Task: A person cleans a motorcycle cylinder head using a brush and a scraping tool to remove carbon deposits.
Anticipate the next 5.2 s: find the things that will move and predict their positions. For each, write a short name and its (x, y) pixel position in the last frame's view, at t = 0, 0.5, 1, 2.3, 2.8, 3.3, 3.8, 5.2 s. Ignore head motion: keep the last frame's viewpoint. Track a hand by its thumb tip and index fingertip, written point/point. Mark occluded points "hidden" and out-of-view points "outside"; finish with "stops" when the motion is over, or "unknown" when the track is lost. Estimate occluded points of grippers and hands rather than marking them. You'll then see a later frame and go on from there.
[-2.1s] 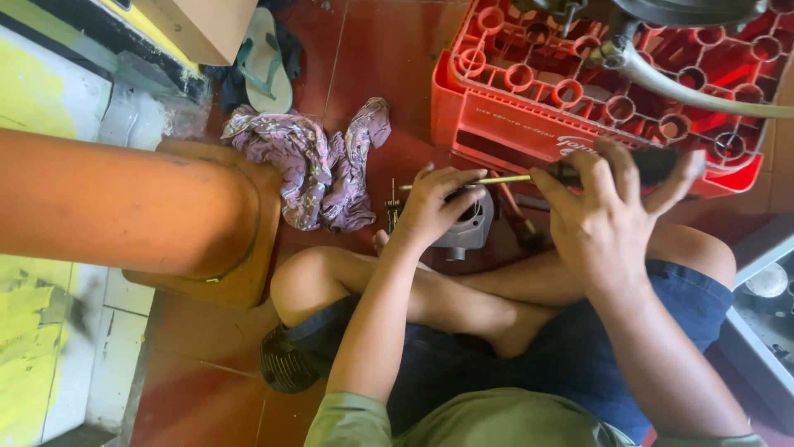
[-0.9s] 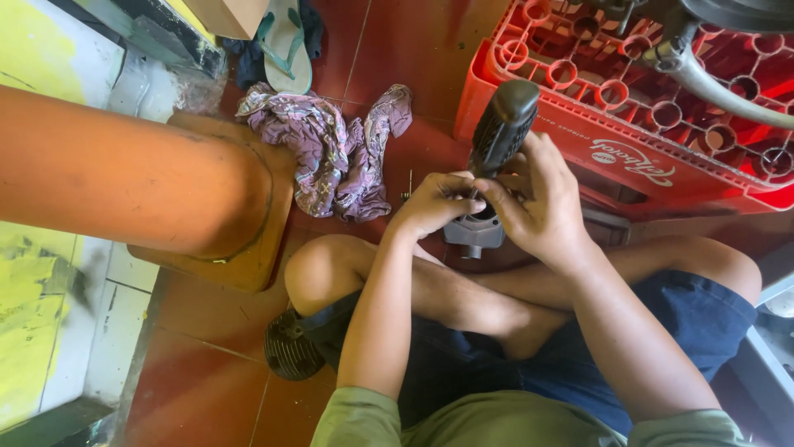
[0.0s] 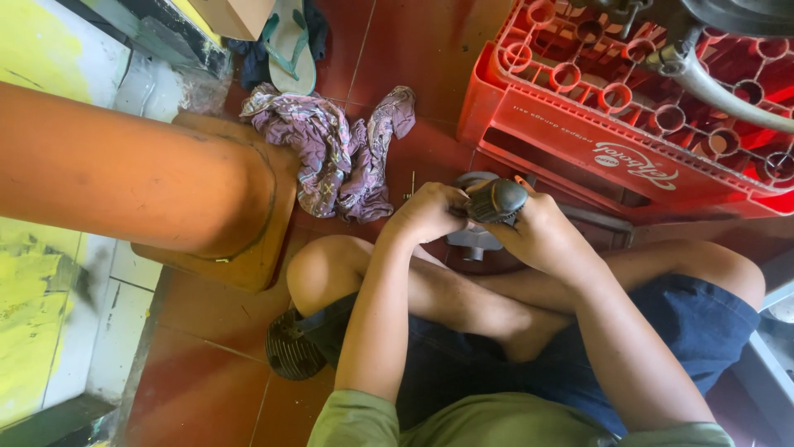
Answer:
large black-handled screwdriver: (486, 204) (485, 202) (468, 205) (476, 209) (470, 206) (473, 206) stops
left hand: (464, 222)/(472, 219) (442, 197)/(461, 176) (490, 235)/(491, 185) (473, 216)/(468, 217) (466, 216)/(465, 214) (473, 215)/(469, 207) (474, 226)/(470, 217) (479, 227)/(470, 208)
right hand: (486, 225)/(486, 199) (464, 222)/(480, 202) (472, 227)/(481, 220) (471, 228)/(472, 224) (467, 223)/(469, 217) (464, 222)/(472, 214) (465, 223)/(477, 217) (467, 216)/(478, 212)

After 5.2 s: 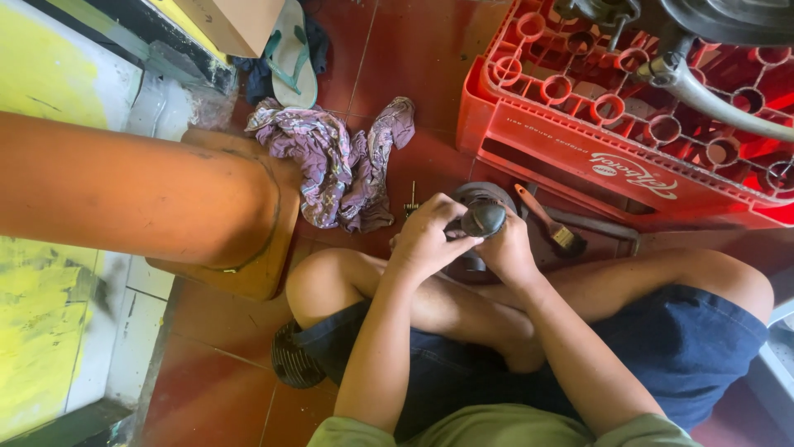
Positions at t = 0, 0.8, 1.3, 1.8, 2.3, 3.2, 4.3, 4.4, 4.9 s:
large black-handled screwdriver: (476, 220) (473, 222) (477, 226) (485, 225) (489, 229) (523, 172) (508, 224) (507, 226) (501, 222)
grey metal motorcycle cylinder: (479, 222) (479, 222) (479, 222) (479, 220) (474, 215) (474, 210) stops
left hand: (476, 238)/(466, 219) (473, 231)/(466, 223) (467, 238)/(471, 226) (473, 210)/(482, 184) (462, 216)/(471, 178) (476, 209)/(482, 184) (490, 235)/(492, 225) (489, 235)/(493, 227) (483, 236)/(482, 231)
right hand: (466, 226)/(476, 222) (472, 240)/(471, 225) (467, 243)/(470, 226) (458, 232)/(476, 222) (468, 234)/(491, 224) (497, 198)/(507, 190) (483, 222)/(493, 231) (484, 221)/(498, 233) (509, 243)/(504, 210)

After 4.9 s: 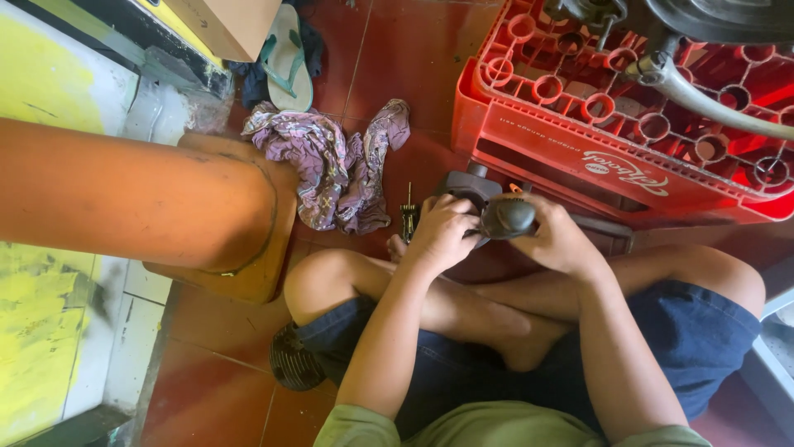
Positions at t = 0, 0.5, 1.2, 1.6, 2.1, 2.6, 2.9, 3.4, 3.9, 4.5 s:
left hand: (480, 235)/(478, 230) (485, 231)/(477, 231) (489, 234)/(491, 232) (483, 236)/(482, 233) (484, 244)/(481, 228) (495, 248)/(490, 222) (489, 236)/(481, 229) (483, 236)/(488, 231) (492, 238)/(497, 213) (498, 240)/(488, 223)
right hand: (504, 241)/(499, 209) (472, 264)/(482, 187) (468, 261)/(480, 190) (464, 258)/(475, 193) (474, 253)/(475, 200) (476, 250)/(481, 208) (475, 253)/(473, 209) (469, 252)/(476, 196) (473, 245)/(477, 211) (476, 246)/(476, 210)

